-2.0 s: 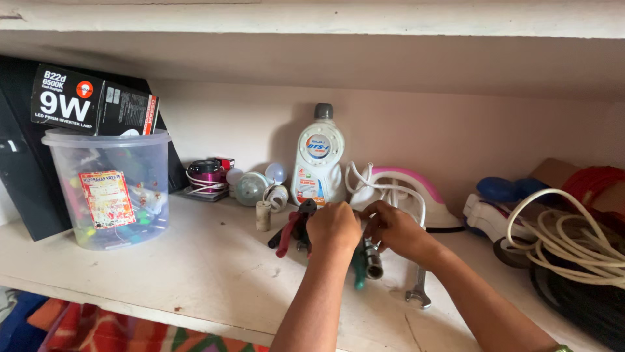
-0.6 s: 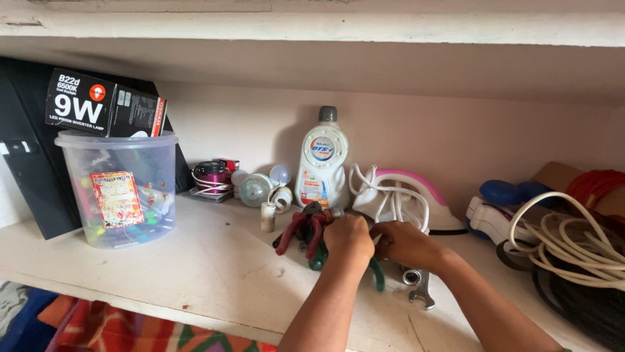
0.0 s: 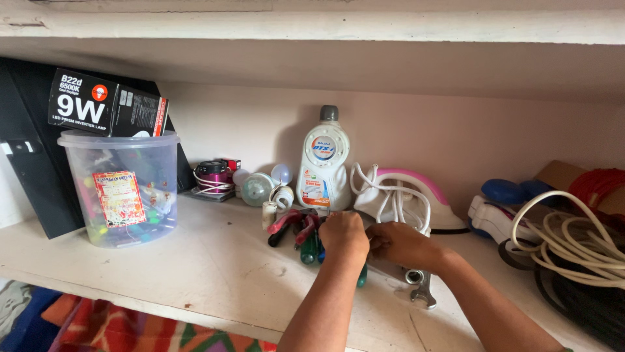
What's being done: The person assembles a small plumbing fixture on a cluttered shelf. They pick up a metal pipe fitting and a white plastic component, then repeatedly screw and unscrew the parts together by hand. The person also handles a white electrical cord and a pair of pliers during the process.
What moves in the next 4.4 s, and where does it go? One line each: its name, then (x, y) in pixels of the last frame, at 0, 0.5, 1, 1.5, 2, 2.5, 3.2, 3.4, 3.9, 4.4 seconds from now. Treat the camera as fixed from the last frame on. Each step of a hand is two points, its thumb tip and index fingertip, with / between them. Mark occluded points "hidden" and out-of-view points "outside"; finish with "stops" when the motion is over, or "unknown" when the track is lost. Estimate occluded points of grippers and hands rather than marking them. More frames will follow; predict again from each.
steel open-end wrench: (425, 286) (425, 286) (426, 277) (428, 279) (434, 277) (436, 278) (439, 272) (428, 260) (406, 207) (402, 209)
left hand: (357, 239)/(352, 232) (382, 243)/(385, 243) (383, 247)/(386, 247) (441, 264)/(412, 247) (419, 305)/(413, 273) (420, 304)/(415, 276) (421, 298)/(408, 263) (435, 269)/(411, 256) (381, 211)/(378, 207) (376, 211)/(377, 201)
right hand: (375, 253)/(369, 243) (416, 248)/(429, 248) (424, 262)/(434, 253) (437, 262)/(439, 257) (431, 253)/(450, 264) (428, 255)/(448, 266) (420, 230)/(458, 252) (418, 211)/(443, 232) (418, 194)/(423, 200) (417, 215)/(421, 209)

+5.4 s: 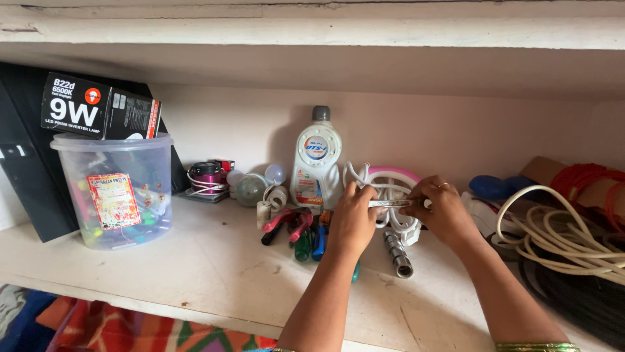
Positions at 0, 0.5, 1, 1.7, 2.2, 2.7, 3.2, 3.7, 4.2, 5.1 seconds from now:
steel open-end wrench: (393, 203) (392, 202) (398, 196) (393, 201) (393, 201) (392, 202) (388, 202) (393, 201) (386, 202) (386, 191)
left hand: (380, 208)/(373, 197) (374, 200)/(365, 201) (371, 202)/(368, 201) (385, 202)/(360, 207) (382, 203)/(361, 207) (371, 196)/(364, 212) (375, 199)/(366, 193) (377, 213)/(388, 196) (367, 214)/(372, 194) (369, 197)/(372, 198)
right hand: (404, 209)/(413, 199) (401, 207)/(405, 198) (416, 186)/(422, 179) (412, 184)/(408, 185) (398, 204)/(407, 191) (399, 202)/(404, 195) (401, 205)/(397, 197) (394, 208)/(410, 207) (402, 201)/(401, 197) (392, 191)/(400, 178)

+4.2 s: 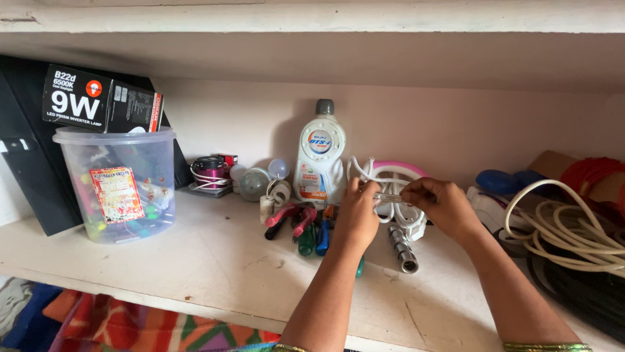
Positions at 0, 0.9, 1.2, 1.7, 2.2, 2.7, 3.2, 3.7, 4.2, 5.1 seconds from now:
steel open-end wrench: (392, 198) (391, 187) (390, 184) (368, 199) (347, 214) (326, 228) stops
metal pipe fitting: (403, 249) (403, 249) (403, 249) (403, 249) (403, 249) (403, 249) (403, 249) (406, 256) (404, 234) (406, 204)
left hand: (372, 210)/(377, 190) (374, 193)/(377, 194) (369, 193)/(375, 174) (407, 188)/(397, 168) (439, 185)/(432, 166) (291, 177)/(288, 176) (292, 185)/(292, 194) (304, 185)/(298, 186) (309, 188)/(304, 188) (381, 218)/(382, 203)
right hand: (407, 197)/(407, 193) (397, 187)/(406, 174) (407, 181)/(411, 172) (390, 205)/(390, 194) (379, 219)/(364, 202) (338, 243)/(332, 233) (349, 229)/(336, 220) (395, 239)/(412, 227) (416, 241)/(420, 239) (415, 209)/(410, 197)

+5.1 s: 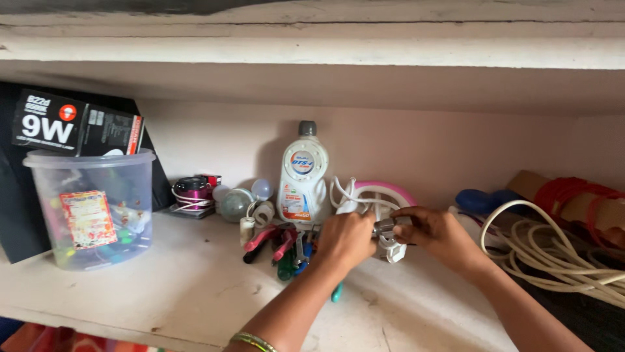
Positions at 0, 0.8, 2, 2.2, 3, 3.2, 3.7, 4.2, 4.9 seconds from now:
metal pipe fitting: (386, 227) (398, 262) (393, 226) (393, 225) (391, 227) stops
left hand: (366, 239)/(367, 224) (376, 269)/(376, 263) (378, 234)/(378, 213) (382, 229)/(377, 213) (378, 233)/(371, 214) (376, 221)/(368, 218) (382, 230)/(373, 221) (379, 239)/(376, 219) (383, 239)/(375, 219)
right hand: (400, 230)/(395, 218) (401, 274)/(402, 261) (414, 235)/(411, 227) (413, 236)/(410, 226) (413, 233)/(410, 226) stops

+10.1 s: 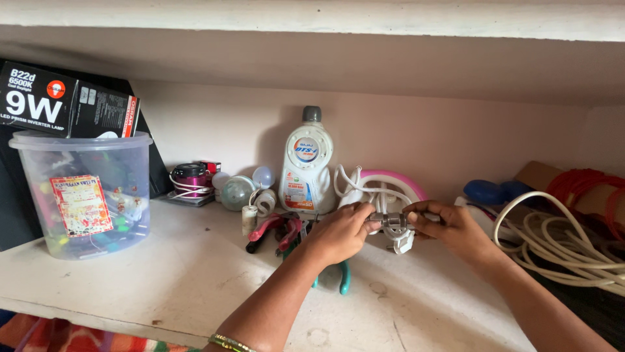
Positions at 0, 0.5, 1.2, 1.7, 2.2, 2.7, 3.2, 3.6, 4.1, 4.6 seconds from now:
metal pipe fitting: (393, 221) (392, 219) (393, 220) (392, 221) (393, 221) (394, 219) (393, 221) (394, 219) (395, 221) (410, 205)
left hand: (376, 224)/(368, 214) (376, 228)/(369, 208) (375, 225)/(369, 209) (372, 230)/(370, 208) (381, 234)/(370, 210) (377, 225)/(374, 215) (375, 232)/(372, 208) (383, 224)/(377, 211) (378, 232)/(372, 210) (383, 234)/(372, 215)
right hand: (412, 219)/(406, 216) (413, 217)/(407, 215) (413, 216)/(407, 214) (412, 217)/(405, 214) (413, 216)/(406, 213) (411, 216)/(406, 215) (412, 215)/(406, 215) (413, 216)/(407, 214) (413, 215)/(407, 215) (426, 201)/(418, 201)

